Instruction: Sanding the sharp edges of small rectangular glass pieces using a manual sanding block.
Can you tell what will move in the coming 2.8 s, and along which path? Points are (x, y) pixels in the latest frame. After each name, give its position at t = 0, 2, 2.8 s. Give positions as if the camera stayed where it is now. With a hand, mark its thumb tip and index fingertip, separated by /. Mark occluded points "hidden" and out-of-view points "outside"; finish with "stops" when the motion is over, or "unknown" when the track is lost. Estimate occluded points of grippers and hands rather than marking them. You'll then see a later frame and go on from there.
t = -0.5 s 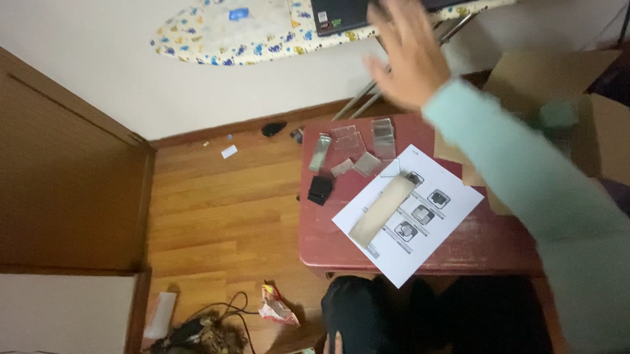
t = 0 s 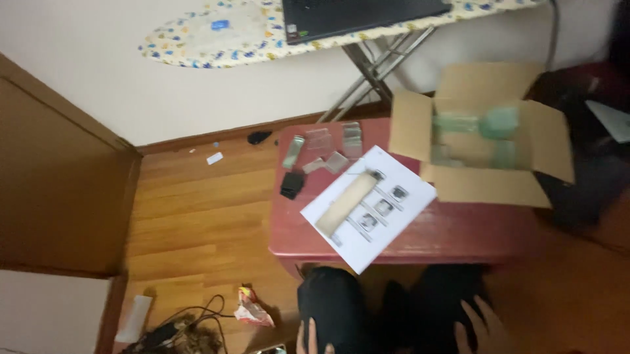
left hand: (331, 339)/(312, 318) outside outside

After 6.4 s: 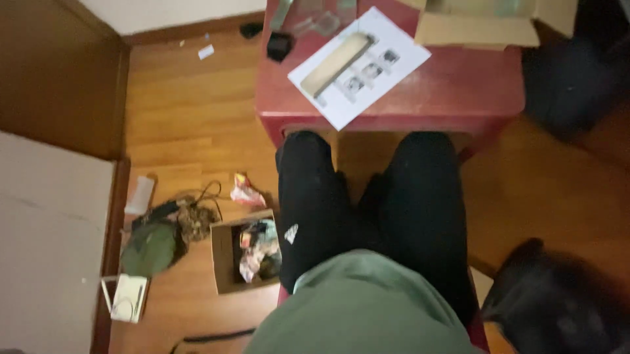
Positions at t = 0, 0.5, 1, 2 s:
black rounded object: hidden hidden (263, 150) (246, 239)

